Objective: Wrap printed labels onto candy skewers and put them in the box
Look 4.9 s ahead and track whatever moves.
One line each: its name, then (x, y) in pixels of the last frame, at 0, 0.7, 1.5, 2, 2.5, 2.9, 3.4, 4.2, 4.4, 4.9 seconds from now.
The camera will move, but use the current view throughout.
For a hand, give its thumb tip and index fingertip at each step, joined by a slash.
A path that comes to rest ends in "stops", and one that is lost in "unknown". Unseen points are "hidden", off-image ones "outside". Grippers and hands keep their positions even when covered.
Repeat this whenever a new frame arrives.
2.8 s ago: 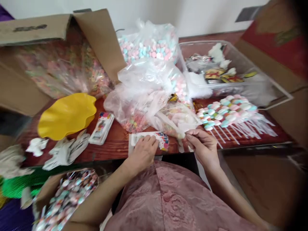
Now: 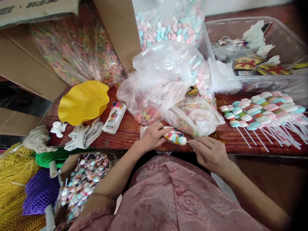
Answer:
pastel marshmallow skewer: (175, 138) (173, 138) (169, 137) (168, 137) (161, 131) (170, 136) (160, 144) (160, 149) (163, 154) (171, 143)
clear printed candy wrapper: (167, 135) (166, 136) (167, 136) (168, 137) (161, 131) (170, 136) (162, 143) (160, 149) (162, 154) (169, 144)
left hand: (166, 137)/(171, 129) (180, 143)/(176, 141) (176, 143)/(177, 128) (181, 138)/(180, 135) (169, 120)/(166, 125) (170, 128)/(174, 133) (167, 134)/(167, 137) (172, 139)/(168, 146) (179, 150)/(172, 155) (179, 141)/(179, 147)
right hand: (196, 146)/(188, 145) (190, 142)/(184, 144) (184, 139)/(181, 144) (186, 135)/(183, 138) (185, 129)/(189, 107) (175, 129)/(173, 131) (170, 142)/(165, 136) (177, 139)/(170, 139) (181, 147)/(179, 150) (216, 140)/(214, 139)

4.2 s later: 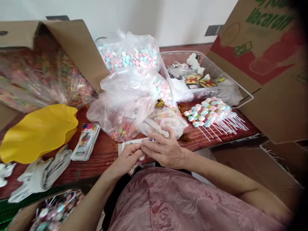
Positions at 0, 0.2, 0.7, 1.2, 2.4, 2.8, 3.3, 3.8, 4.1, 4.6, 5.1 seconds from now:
pastel marshmallow skewer: (138, 163) (141, 168) (149, 154) (150, 154) (147, 155) (148, 171) (140, 179) (140, 149) (134, 139) (130, 162) outside
clear printed candy wrapper: (138, 163) (141, 168) (148, 155) (149, 155) (146, 155) (146, 172) (139, 180) (140, 149) (133, 137) (130, 164) outside
gold twist tie: hidden hidden hidden (187, 137) hidden (155, 157) (151, 169) (146, 155) (138, 155) (129, 148) hidden
left hand: (147, 151)/(145, 158) (154, 159)/(150, 166) (155, 151)/(157, 157) (155, 152)/(158, 155) (153, 148)/(154, 154) (159, 165)/(157, 169) (153, 187)/(154, 184) (144, 159)/(140, 160) (141, 139)/(146, 132) (133, 153)/(138, 148) (55, 225)/(64, 215)
right hand: (151, 150)/(146, 151) (156, 156)/(156, 159) (184, 141)/(183, 141) (190, 136)/(189, 138) unknown

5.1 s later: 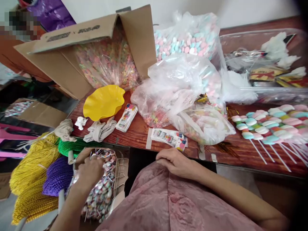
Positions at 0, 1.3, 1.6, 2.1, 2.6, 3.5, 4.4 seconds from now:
pastel marshmallow skewer: (242, 127) (256, 125) (220, 136) (195, 142) (190, 144) (187, 141) (180, 143)
clear printed candy wrapper: (169, 139) (169, 139) (173, 139) (171, 139) (172, 140) (175, 140) (176, 143)
left hand: (102, 164)/(106, 161) (174, 133)/(174, 136) (173, 136)/(174, 137) (173, 137)/(172, 140) (173, 141)/(174, 142) (180, 144)/(177, 141) (184, 150)/(183, 142)
right hand: (159, 161)/(155, 163) (269, 141)/(265, 142) (244, 153)/(243, 149) (223, 154)/(217, 153) (220, 155)/(214, 155) (214, 150)/(206, 148) (186, 144)/(185, 146)

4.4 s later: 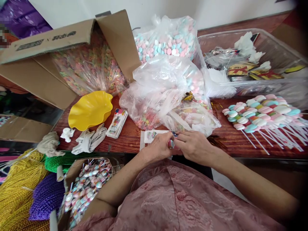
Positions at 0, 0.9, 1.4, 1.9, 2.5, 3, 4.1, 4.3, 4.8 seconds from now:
pastel marshmallow skewer: (171, 143) (170, 146) (161, 147) (169, 147) (161, 156) (168, 150) (164, 147) stops
clear printed candy wrapper: (169, 143) (169, 146) (161, 147) (169, 147) (161, 156) (168, 150) (163, 148) stops
left hand: (177, 150)/(175, 142) (178, 152)/(177, 144) (169, 139)/(168, 139) (169, 137)/(174, 134) (177, 143)/(175, 148) (171, 147)/(170, 153) (172, 143)/(172, 143) stops

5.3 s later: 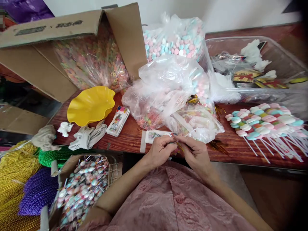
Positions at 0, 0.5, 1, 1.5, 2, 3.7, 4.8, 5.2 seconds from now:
pastel marshmallow skewer: (171, 147) (169, 143) (170, 151) (158, 164) (161, 151) hidden hidden hidden
clear printed candy wrapper: (170, 148) (168, 144) (168, 151) (157, 164) (159, 150) hidden hidden hidden
gold twist tie: (178, 145) (173, 137) (176, 142) (174, 157) (170, 157) hidden hidden hidden
pastel marshmallow skewer: hidden hidden hidden hidden hidden hidden (254, 130) (236, 130)
left hand: (174, 145)/(180, 148) (176, 137)/(175, 143) (180, 148)/(172, 156) (174, 172)/(171, 170) (158, 162)/(155, 157) unknown
right hand: (179, 143)/(172, 138) (177, 144)/(178, 142) (176, 150)/(181, 152) (181, 167)/(170, 166) (174, 158)/(171, 160) (168, 156)/(162, 158) (268, 138)/(270, 141) (242, 147)/(244, 143)

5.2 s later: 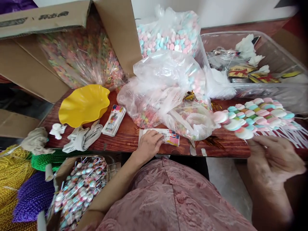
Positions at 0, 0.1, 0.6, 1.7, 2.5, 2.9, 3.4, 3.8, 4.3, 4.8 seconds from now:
pastel marshmallow skewer: (234, 126) (210, 133) (187, 141) (172, 141) (172, 139) (172, 140) (171, 139) (171, 142) stops
left hand: (162, 139)/(163, 138) (160, 139)/(163, 137) (161, 138)/(162, 139) (163, 143)/(166, 134) (160, 135)/(162, 133) (165, 139)/(164, 137) (167, 147)/(166, 139) unknown
right hand: (240, 142)/(242, 138) (229, 146)/(229, 142) (208, 149)/(202, 146) (195, 150)/(187, 148) (199, 147)/(189, 148) (195, 145)/(187, 146) (195, 140)/(186, 140) (196, 143)/(187, 143) (194, 147)/(188, 150) (192, 141)/(186, 143)

